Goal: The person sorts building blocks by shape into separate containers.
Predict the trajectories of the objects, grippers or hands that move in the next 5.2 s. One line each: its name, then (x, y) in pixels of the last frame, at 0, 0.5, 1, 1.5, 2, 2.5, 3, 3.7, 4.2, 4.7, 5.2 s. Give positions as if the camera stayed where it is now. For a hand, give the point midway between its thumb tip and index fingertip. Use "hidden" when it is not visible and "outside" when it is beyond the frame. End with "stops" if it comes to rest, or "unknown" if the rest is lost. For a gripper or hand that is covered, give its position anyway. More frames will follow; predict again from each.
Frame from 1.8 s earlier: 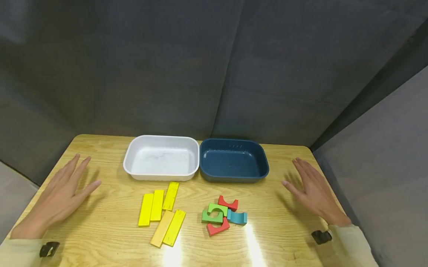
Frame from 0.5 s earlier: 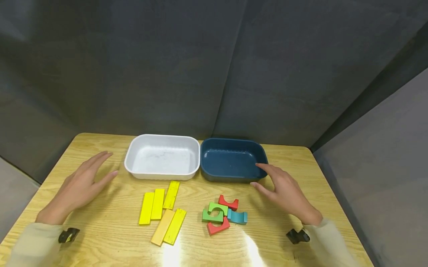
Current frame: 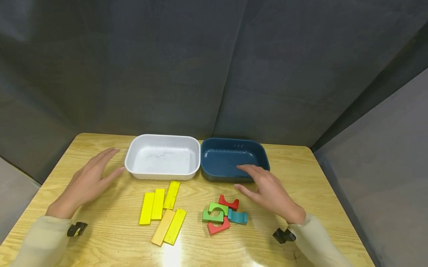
yellow rectangular block: (175, 226) (175, 226) (175, 226) (175, 226) (175, 226) (175, 226) (175, 226) (175, 226) (177, 224) (178, 215) (180, 195)
left hand: (130, 159) (135, 155) (139, 153) (145, 153) (145, 153) unknown
right hand: (241, 176) (226, 181) (211, 187) (192, 204) (182, 220) (180, 225) (180, 227) (182, 226) (181, 220) (182, 213) (186, 194)

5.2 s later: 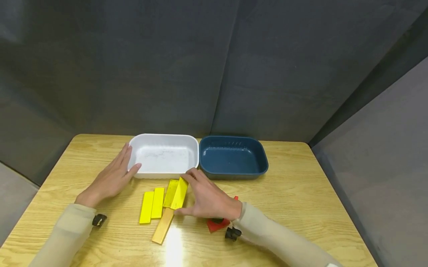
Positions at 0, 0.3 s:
yellow rectangular block: (180, 194) (181, 181)
right hand: (185, 192) (187, 182)

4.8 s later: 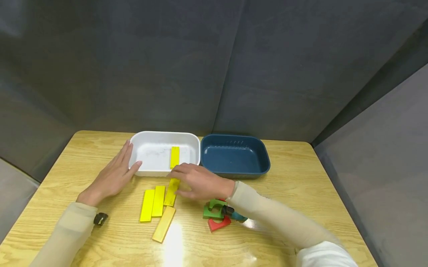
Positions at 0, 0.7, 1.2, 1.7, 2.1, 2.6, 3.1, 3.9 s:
yellow rectangular block: (172, 192) (171, 195) (172, 196) (172, 196) (173, 198) (174, 198) (173, 196) (171, 181)
right hand: (179, 184) (177, 195) (177, 194) (178, 195) (179, 196) (180, 196) (181, 194) (178, 180)

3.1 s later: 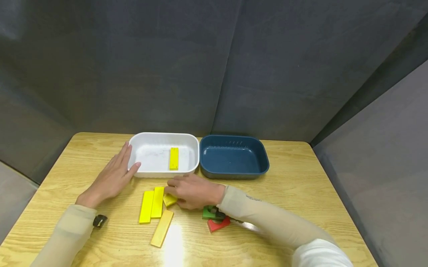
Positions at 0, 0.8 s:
yellow rectangular block: (173, 197) (170, 182)
right hand: (180, 195) (177, 181)

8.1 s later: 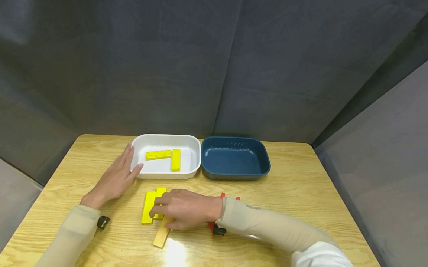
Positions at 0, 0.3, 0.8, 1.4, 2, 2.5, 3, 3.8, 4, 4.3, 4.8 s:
light orange rectangular block: (163, 230) (163, 230) (163, 232) (162, 232) (163, 234) (165, 234) (166, 235) (166, 233) (166, 231) (167, 225) (168, 217)
right hand: (167, 219) (166, 224) (167, 227) (167, 231) (169, 231) (170, 231) (173, 230) (175, 228) (177, 225) (177, 219) (178, 212)

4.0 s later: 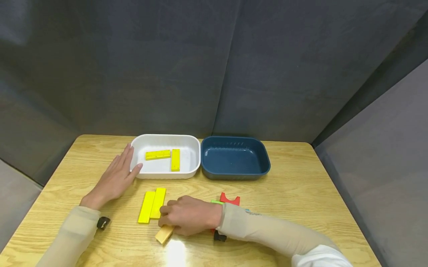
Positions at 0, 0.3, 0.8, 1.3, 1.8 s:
light orange rectangular block: (166, 231) (167, 225) (168, 217) (169, 207) (171, 193)
right hand: (176, 225) (176, 219) (178, 212) (179, 203) (179, 192)

